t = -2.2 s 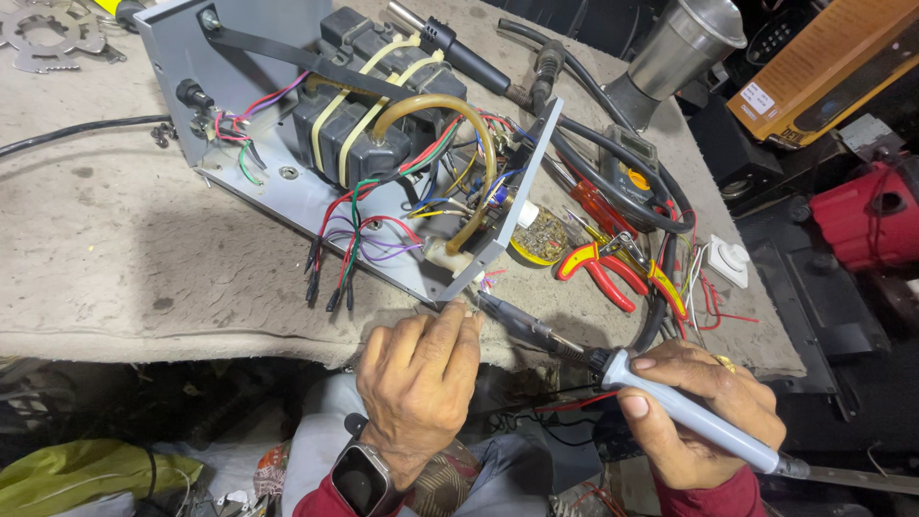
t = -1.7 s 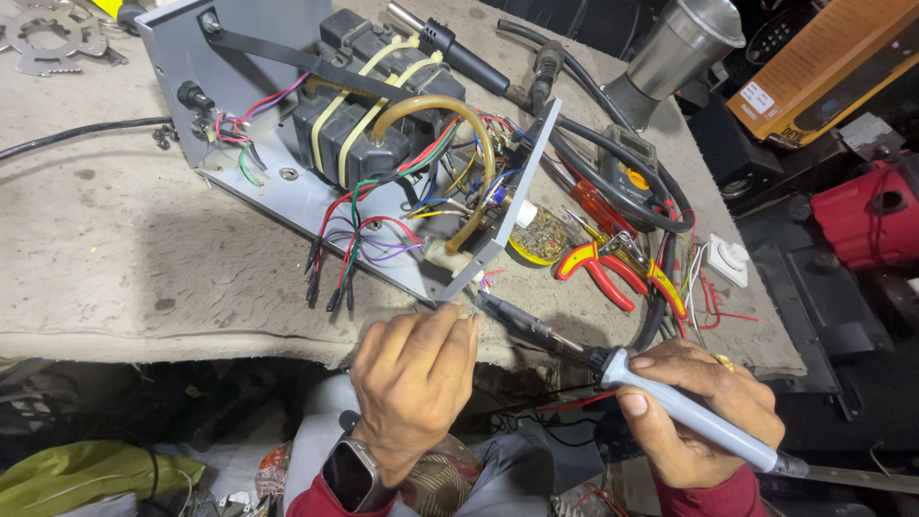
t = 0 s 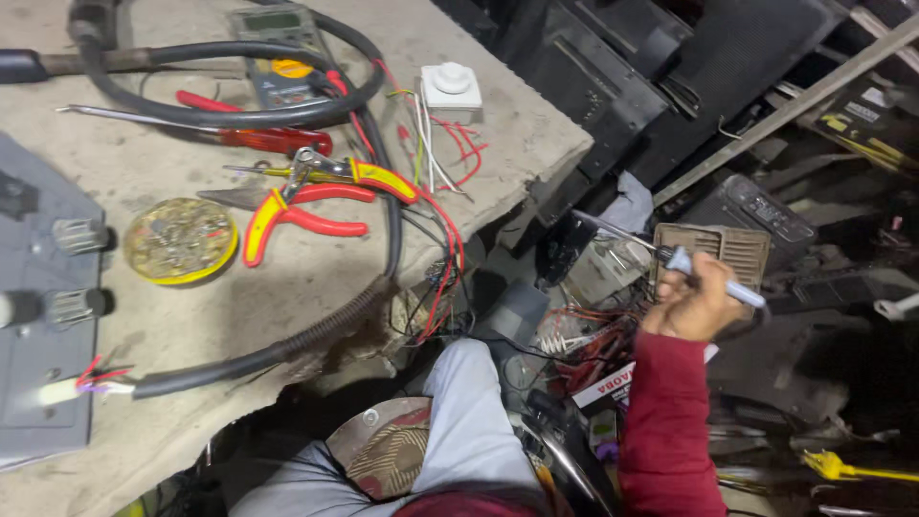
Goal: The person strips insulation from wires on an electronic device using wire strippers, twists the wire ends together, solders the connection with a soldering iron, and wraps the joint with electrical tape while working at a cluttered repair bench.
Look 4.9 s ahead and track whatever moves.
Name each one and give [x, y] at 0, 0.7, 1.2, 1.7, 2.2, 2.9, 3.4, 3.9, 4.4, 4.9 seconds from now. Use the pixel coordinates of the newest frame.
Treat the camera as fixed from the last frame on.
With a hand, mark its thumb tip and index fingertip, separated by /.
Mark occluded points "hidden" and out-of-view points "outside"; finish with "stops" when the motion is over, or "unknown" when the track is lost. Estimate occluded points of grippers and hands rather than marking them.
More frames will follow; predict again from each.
light blue soldering iron: [692, 267] [543, 213] stops
thin solder wire: hidden hidden hidden hidden [336, 425] [299, 468] [318, 429] hidden hidden hidden
red flashlight: hidden hidden hidden hidden hidden hidden hidden hidden [346, 309] [398, 465]
right hand: [709, 257]/[705, 259] [533, 244]/[531, 245] [346, 309]/[357, 295] [344, 273]/[357, 258] [343, 360]/[332, 344] [334, 454]/[326, 434] [355, 391]/[351, 377] [337, 288]/[345, 273] [348, 265]/[356, 257] [401, 464]/[380, 460]

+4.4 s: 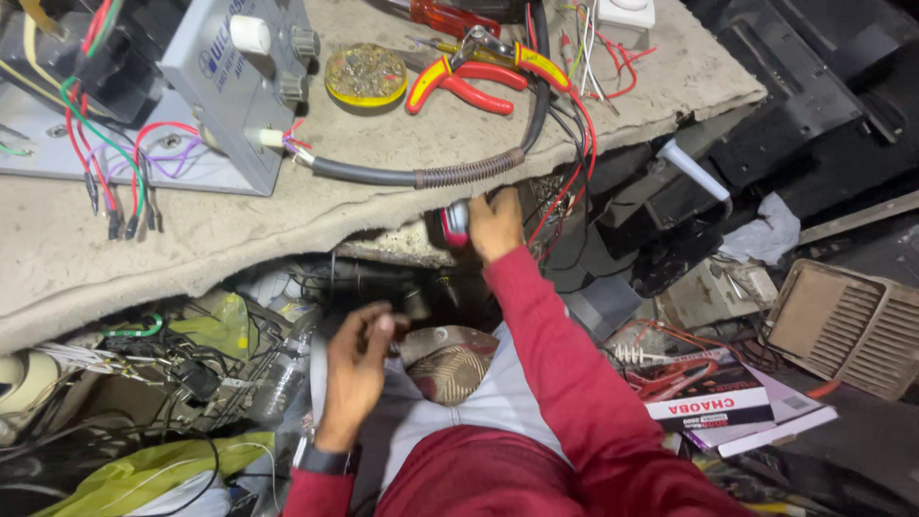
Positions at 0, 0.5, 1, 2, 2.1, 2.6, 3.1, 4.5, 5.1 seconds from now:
red flashlight: [457, 223] [464, 371] [466, 364] [461, 381] [468, 380] [443, 251] hidden hidden hidden
red electrical tape roll: hidden hidden hidden hidden hidden hidden [332, 316] [339, 261] [316, 63]
black hose cable with spring sleeve: [468, 171] [468, 171] [468, 171] [468, 171] [468, 171] [468, 171] [468, 171] [468, 171] [397, 174]
left hand: [385, 320]/[389, 307] [448, 315]/[436, 289] [458, 305]/[459, 295] [392, 134]/[366, 127] [393, 130]/[367, 123] [335, 138]/[326, 127] [323, 316]/[321, 296] [318, 293]/[299, 271] [298, 203]/[273, 179]
right hand: [472, 179]/[479, 178] [469, 369]/[449, 364] [465, 355]/[454, 344] [472, 355]/[447, 402] [475, 351]/[453, 403] [420, 215]/[426, 194] [422, 185]/[426, 166] [351, 303]/[349, 274] [322, 124]/[317, 70]

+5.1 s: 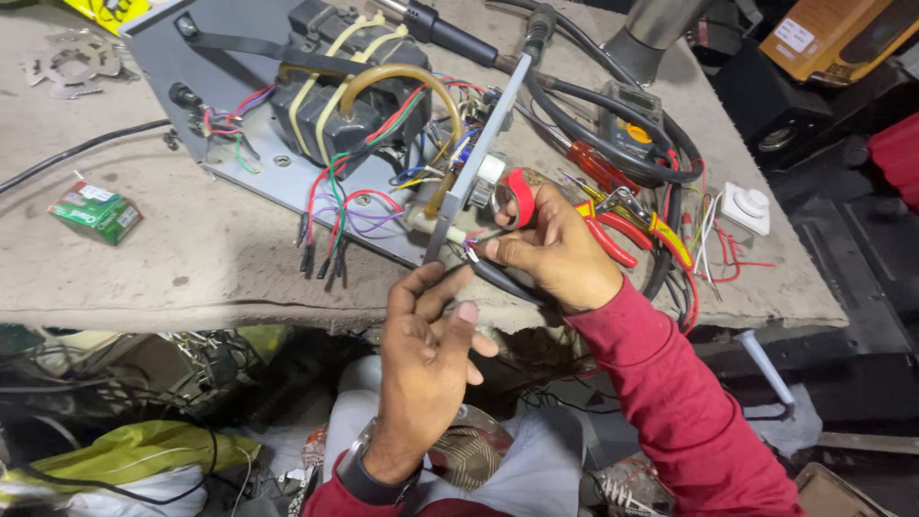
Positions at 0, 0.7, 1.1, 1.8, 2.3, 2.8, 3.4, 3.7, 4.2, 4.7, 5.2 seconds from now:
red electrical tape roll: [514, 200] [522, 199] [527, 193] [536, 204] [560, 213] [534, 235] [557, 197] [554, 194] [548, 215] [542, 248] [539, 246]
black hose cable with spring sleeve: [528, 293] [517, 288] [508, 270] [506, 275] [514, 283] [538, 302] [573, 306] [565, 307] [516, 277] [530, 299] [516, 290]
left hand: [467, 308]/[441, 271] [475, 293]/[469, 254] [459, 248]/[489, 246] [473, 242]/[498, 248] [477, 255]/[503, 255] [494, 263]/[481, 250] [476, 262]/[492, 250] [510, 291]/[465, 253] [493, 287]/[457, 234] [491, 250]/[464, 278] [467, 261]/[459, 274]
right hand: [499, 245]/[510, 203] [499, 249]/[518, 206] [510, 248]/[530, 203] [510, 250]/[534, 208] [517, 261]/[556, 223] [553, 247]/[534, 242] [574, 192]/[579, 223] [564, 218]/[562, 220] [507, 264]/[535, 228] [510, 298]/[534, 259] [502, 291]/[531, 252]

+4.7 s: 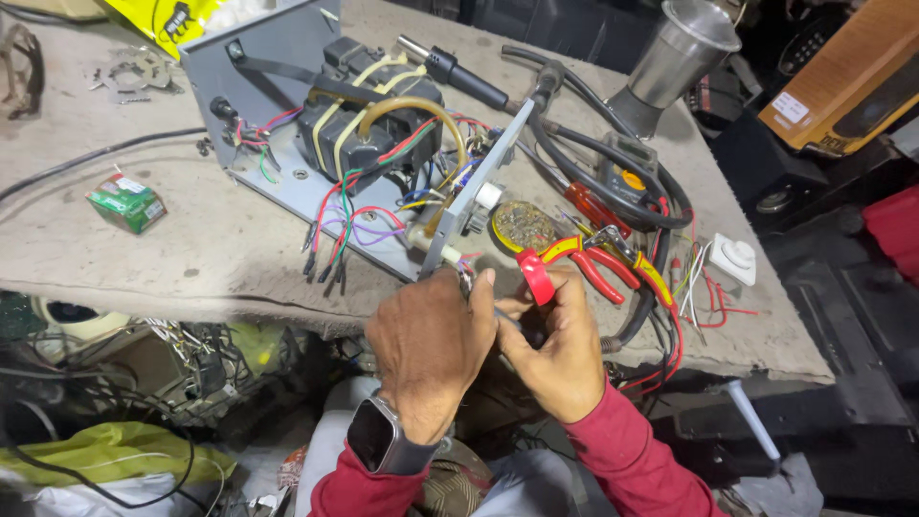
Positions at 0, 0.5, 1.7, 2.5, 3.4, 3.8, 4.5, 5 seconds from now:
red electrical tape roll: [534, 277] [532, 276] [521, 198] [471, 278] [477, 268] [474, 264] [465, 242] [475, 245]
black hose cable with spring sleeve: [520, 327] [508, 318] [503, 319] [505, 310] hidden hidden [522, 310] [500, 298]
left hand: [484, 273]/[456, 299] [460, 281]/[452, 294] [455, 311]/[447, 309] [463, 321]/[455, 312] [474, 280]/[458, 270] [459, 264]/[442, 262] [451, 259]/[409, 260] [453, 260]/[423, 268]
right hand: [500, 323]/[526, 287] [493, 316]/[523, 280] [476, 245]/[518, 212] [481, 274]/[487, 281] [488, 267]/[488, 261] [486, 274]/[478, 254] [467, 252]/[468, 259] [468, 252]/[480, 229]

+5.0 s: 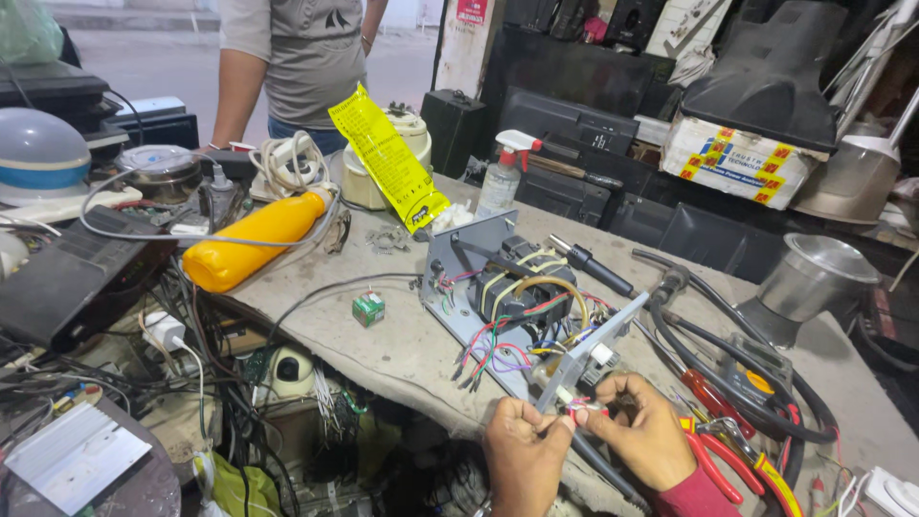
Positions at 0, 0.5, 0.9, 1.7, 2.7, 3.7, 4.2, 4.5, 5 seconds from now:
red electrical tape roll: [592, 412] [576, 419] [573, 421] [583, 433] hidden [593, 421] [567, 436] [583, 432] [608, 426]
black hose cable with spring sleeve: [610, 471] [658, 504] outside outside outside outside outside stops
left hand: [569, 417]/[541, 417] [566, 429]/[541, 432] [567, 433]/[545, 436] [582, 474]/[563, 431] [585, 464]/[590, 427] [589, 465]/[570, 421] [568, 453]/[569, 416] [608, 459]/[627, 418] [567, 457]/[587, 422]
right hand: [584, 417]/[599, 399] [581, 422]/[606, 399] [575, 453]/[590, 414] [603, 439]/[639, 427] [571, 487]/[597, 491] [602, 433]/[619, 448] [592, 457]/[614, 481] [575, 477]/[595, 488] [595, 461]/[606, 476]

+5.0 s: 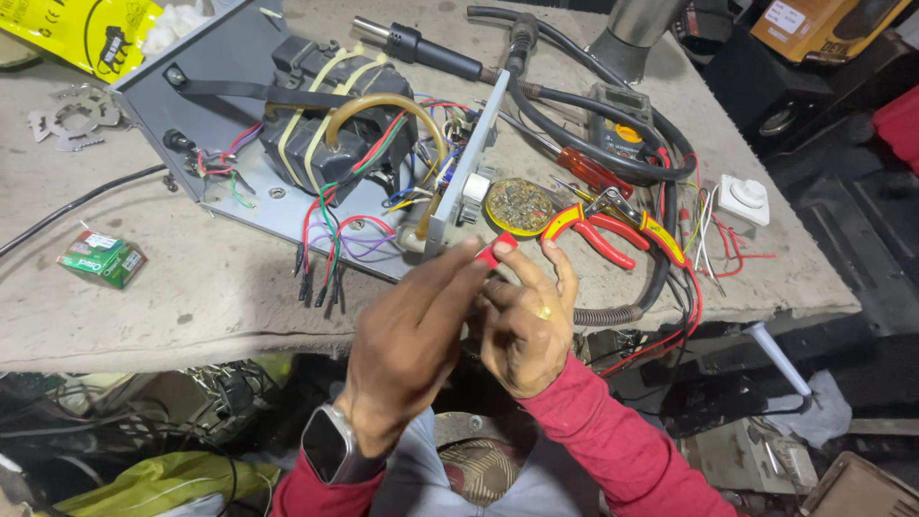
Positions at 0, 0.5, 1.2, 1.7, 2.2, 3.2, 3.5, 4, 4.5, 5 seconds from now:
red electrical tape roll: [495, 253] [473, 278] [446, 291] [460, 286] [472, 282] [481, 285] [484, 286] [491, 275] [501, 266] [510, 257]
black hose cable with spring sleeve: [606, 316] [612, 312] [601, 310] [602, 312] [608, 311] [599, 311] [601, 312] [622, 313] [510, 299] [549, 317]
left hand: [462, 312]/[471, 267] [480, 297]/[454, 290] [463, 301]/[441, 294] [561, 289]/[564, 257] [479, 299]/[451, 273] [522, 287]/[525, 260] [443, 302]/[460, 301] [449, 279]/[469, 289] [461, 276]/[476, 266] [461, 260]/[469, 267]
right hand: [490, 289]/[508, 309] [498, 261]/[522, 268] [479, 298]/[505, 323] [502, 354]/[506, 289] [500, 266]/[526, 284] [468, 324]/[502, 297] [484, 321]/[493, 317] [480, 301]/[503, 278] [474, 270]/[525, 278] [470, 258]/[490, 257]

